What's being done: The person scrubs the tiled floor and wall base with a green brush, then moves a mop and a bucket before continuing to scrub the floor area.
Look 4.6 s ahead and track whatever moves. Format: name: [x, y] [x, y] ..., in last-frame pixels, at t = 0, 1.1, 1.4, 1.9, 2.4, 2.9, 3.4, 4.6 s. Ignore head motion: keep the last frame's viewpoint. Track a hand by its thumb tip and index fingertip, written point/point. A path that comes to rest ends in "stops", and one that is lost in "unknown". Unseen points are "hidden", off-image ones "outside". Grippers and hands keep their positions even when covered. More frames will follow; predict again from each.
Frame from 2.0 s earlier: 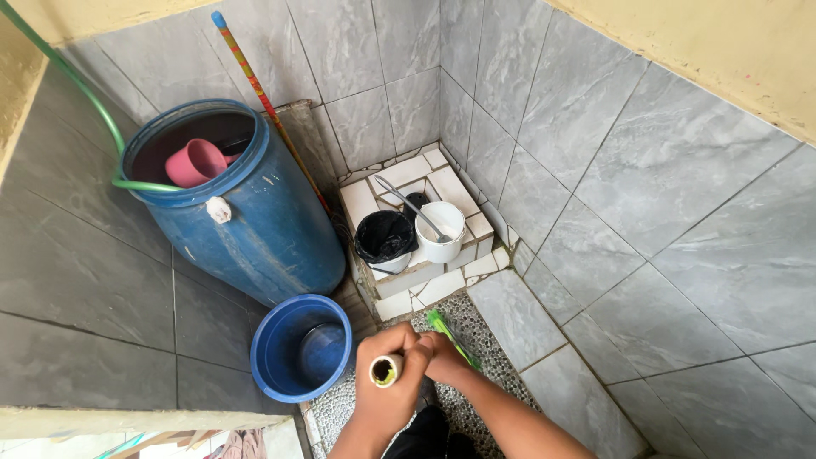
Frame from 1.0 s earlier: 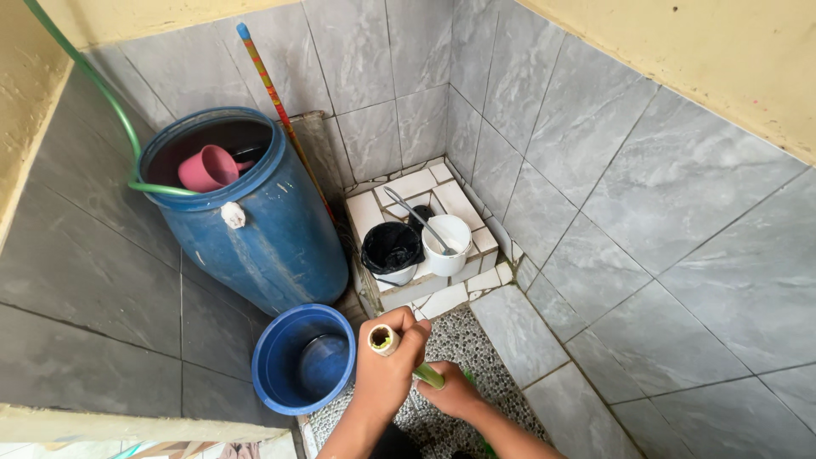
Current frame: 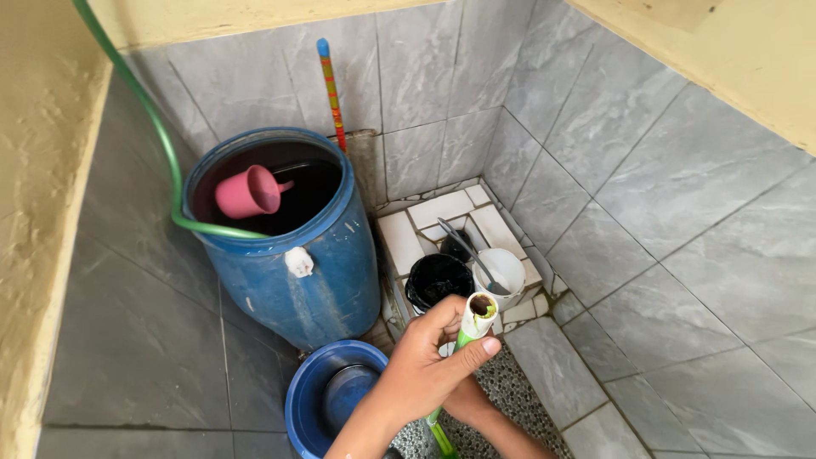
green long-handled scrub brush: [459, 351] outside outside outside outside outside outside outside
left hand: [498, 345]/[490, 331] outside outside outside outside outside outside [555, 369]/[552, 368]
right hand: [423, 364]/[432, 329] [723, 438]/[713, 431] outside/[760, 458] outside outside outside outside [680, 455]/[680, 455]

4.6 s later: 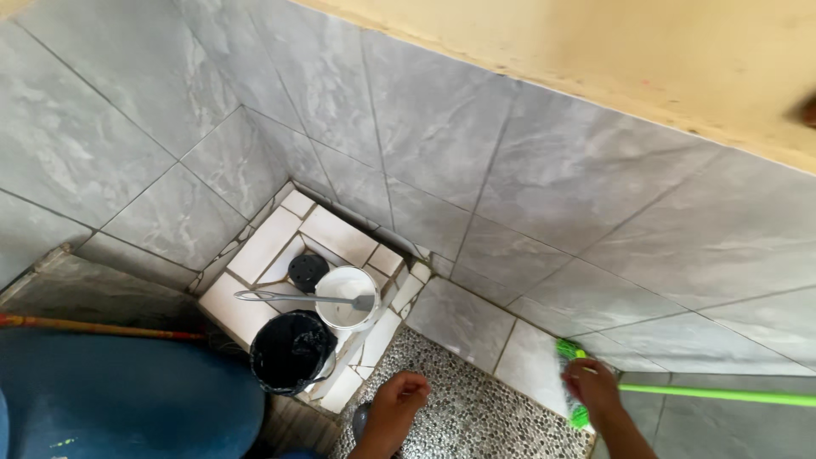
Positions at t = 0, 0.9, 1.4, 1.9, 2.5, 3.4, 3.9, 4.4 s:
small bucket with black bag liner: [292, 352] [308, 345] [316, 347] [409, 380] [526, 367] [543, 362] [552, 343] [552, 343]
left hand: [425, 391]/[425, 385] [304, 400]/[284, 401] [310, 403]/[300, 399] [386, 412]/[378, 403] [495, 375]/[489, 365] [515, 373]/[508, 352] [461, 366]/[452, 355] [346, 332]/[337, 336]
right hand: [570, 364]/[571, 360] [356, 352]/[366, 352] [361, 361]/[364, 357] [441, 411]/[447, 412] [542, 407]/[541, 409] [552, 400]/[554, 399] [512, 390]/[523, 389] [397, 320]/[407, 313]

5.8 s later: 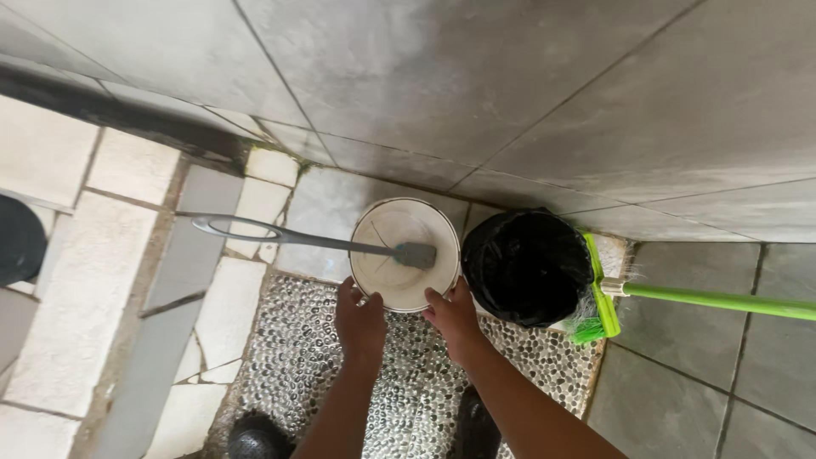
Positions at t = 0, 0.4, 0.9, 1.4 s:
white bucket with grey toilet brush: [404, 254] [414, 253] [419, 263] [419, 263]
left hand: [376, 298]/[354, 278] [381, 291]/[362, 271] [381, 390]/[354, 358] outside
right hand: [427, 289]/[438, 272] [428, 289]/[433, 277] [486, 391]/[498, 370] outside

